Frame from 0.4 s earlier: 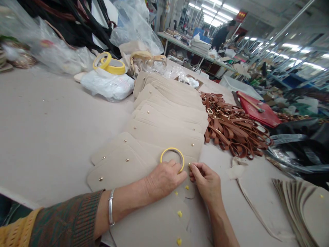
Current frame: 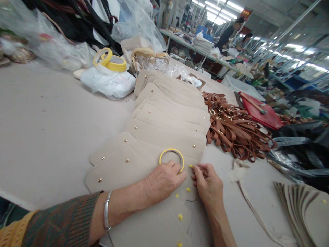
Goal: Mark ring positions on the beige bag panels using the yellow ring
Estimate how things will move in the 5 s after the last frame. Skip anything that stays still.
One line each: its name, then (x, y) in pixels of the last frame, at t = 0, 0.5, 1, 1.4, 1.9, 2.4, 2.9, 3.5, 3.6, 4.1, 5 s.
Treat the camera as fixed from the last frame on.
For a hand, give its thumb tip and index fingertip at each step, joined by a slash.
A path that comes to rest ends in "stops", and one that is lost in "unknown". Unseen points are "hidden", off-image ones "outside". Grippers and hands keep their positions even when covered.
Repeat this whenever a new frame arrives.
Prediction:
thin yellow tape ring: (171, 161) (165, 145) (175, 156) (178, 163) (175, 161) (170, 152) (169, 152) (168, 153) (167, 160) (177, 164) (174, 160)
left hand: (178, 179)/(178, 180) (173, 157)/(174, 159) (185, 173)/(194, 162) (185, 180)/(188, 179) (186, 174)/(183, 179) (179, 167)/(177, 168) (177, 167)/(175, 168) (174, 169)/(176, 171) (177, 170)/(177, 172) (184, 176)/(201, 169) (183, 172)/(182, 177)
right hand: (194, 167)/(196, 165) (192, 167)/(190, 169) (198, 179)/(195, 170) (196, 183)/(189, 182) (191, 174)/(190, 177) (195, 168)/(194, 170) (191, 165)/(195, 163) (190, 165)/(188, 167) (190, 165)/(186, 168) (195, 177)/(189, 171) (194, 179)/(190, 177)

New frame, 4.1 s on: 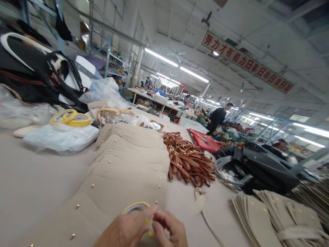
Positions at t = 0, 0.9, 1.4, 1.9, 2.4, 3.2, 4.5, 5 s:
thin yellow tape ring: (137, 213) (136, 210) (137, 205) (137, 205) (132, 190) (138, 201) (138, 204) (134, 205)
left hand: (145, 225)/(158, 208) (145, 222)/(145, 228) (147, 221)/(145, 227) (145, 225)/(144, 228) (140, 204)/(140, 205) (147, 214)/(155, 202) (147, 223)/(145, 224) (143, 221)/(143, 223)
right hand: (157, 223)/(151, 218) (155, 224)/(152, 225) (160, 203)/(161, 205) (157, 201)/(161, 199) (158, 203)/(157, 206) (159, 219)/(157, 210) (157, 214)/(157, 221) (159, 214)/(161, 213)

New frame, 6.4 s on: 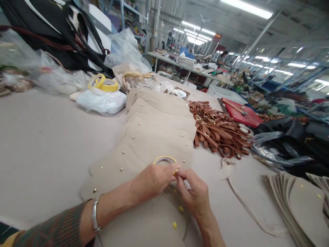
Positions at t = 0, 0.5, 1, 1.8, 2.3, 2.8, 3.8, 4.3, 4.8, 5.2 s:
thin yellow tape ring: (166, 164) (169, 160) (164, 157) (156, 142) (165, 152) (168, 160) (163, 153) stops
left hand: (173, 177)/(179, 168) (176, 167)/(177, 172) (172, 170)/(171, 171) (163, 152)/(164, 153) (174, 163)/(180, 156) (178, 172)/(179, 168) (171, 166)/(170, 167) stops
right hand: (180, 177)/(174, 177) (184, 164)/(184, 169) (182, 160)/(182, 163) (182, 162)/(180, 165) (187, 169)/(185, 164) (184, 172)/(179, 172) (183, 163)/(182, 166) (184, 165)/(183, 167) (184, 175)/(183, 175) (180, 179)/(179, 177)

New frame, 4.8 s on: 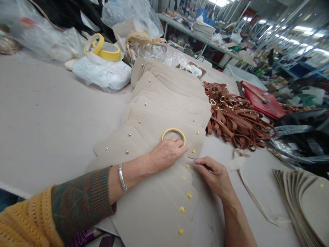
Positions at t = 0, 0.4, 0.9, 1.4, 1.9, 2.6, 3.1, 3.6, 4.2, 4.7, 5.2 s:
thin yellow tape ring: (174, 140) (173, 140) (174, 139) (173, 140) (173, 129) (178, 145) (177, 146) (179, 143) (173, 143) (172, 140) (166, 127)
left hand: (180, 152)/(180, 153) (180, 151)/(180, 153) (179, 151)/(180, 152) (179, 151)/(180, 152) (179, 142)/(178, 144) (187, 159)/(197, 153) (186, 160)/(188, 158) (189, 155)/(187, 159) (180, 157)/(179, 158) (179, 151)/(178, 153) (173, 139)/(174, 140)
right hand: (196, 164)/(193, 163) (191, 167)/(188, 165) (190, 194)/(187, 198) (190, 227)/(196, 196) (191, 197)/(192, 182) (201, 162)/(196, 156) (194, 162)/(189, 164) (199, 151)/(197, 155) (191, 151)/(190, 154) (191, 153)/(190, 155) (186, 161)/(186, 167)

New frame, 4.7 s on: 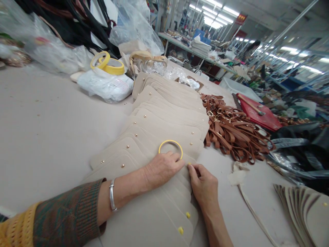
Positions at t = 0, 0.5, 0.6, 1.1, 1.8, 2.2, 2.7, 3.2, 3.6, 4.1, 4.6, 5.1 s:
thin yellow tape ring: (171, 152) (165, 138) (170, 143) (177, 156) (173, 154) (168, 150) (168, 150) (168, 148) (171, 155) (172, 155) (170, 151) (170, 151)
left hand: (178, 164)/(177, 166) (172, 151)/(173, 152) (177, 156)/(180, 155) (185, 171)/(188, 168) (180, 165)/(179, 168) (175, 165)/(174, 166) (176, 164)/(174, 165) (175, 161)/(174, 163) (183, 170)/(190, 159) (180, 166)/(179, 170) (178, 165)/(176, 168) (177, 165)/(177, 166)
right hand: (190, 166)/(189, 168) (185, 175)/(185, 181) (188, 174)/(186, 178) (193, 174)/(187, 173) (190, 159)/(190, 164) (186, 163)/(185, 167) (188, 166)/(188, 167) (184, 164)/(181, 165) (191, 171)/(188, 164) (190, 171)/(185, 171) (194, 158)/(192, 159) (189, 156)/(191, 154)

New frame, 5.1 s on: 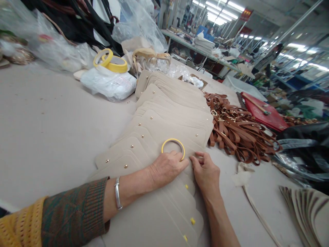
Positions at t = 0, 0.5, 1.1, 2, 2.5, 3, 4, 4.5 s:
thin yellow tape ring: (173, 151) (171, 137) (178, 146) (182, 155) (175, 146) (175, 150) (175, 150) (183, 153)
left hand: (180, 165)/(180, 166) (179, 150)/(179, 150) (184, 157)/(191, 154) (195, 170)/(192, 173) (182, 159)/(184, 159) (182, 164)/(184, 164) (184, 164)/(185, 164) (189, 165)/(199, 161)
right hand: (193, 156)/(195, 155) (193, 157)/(191, 159) (198, 164)/(196, 159) (199, 166)/(197, 170) (199, 155)/(198, 156) (195, 170)/(196, 175) (194, 170)/(191, 173) (199, 171)/(194, 171)

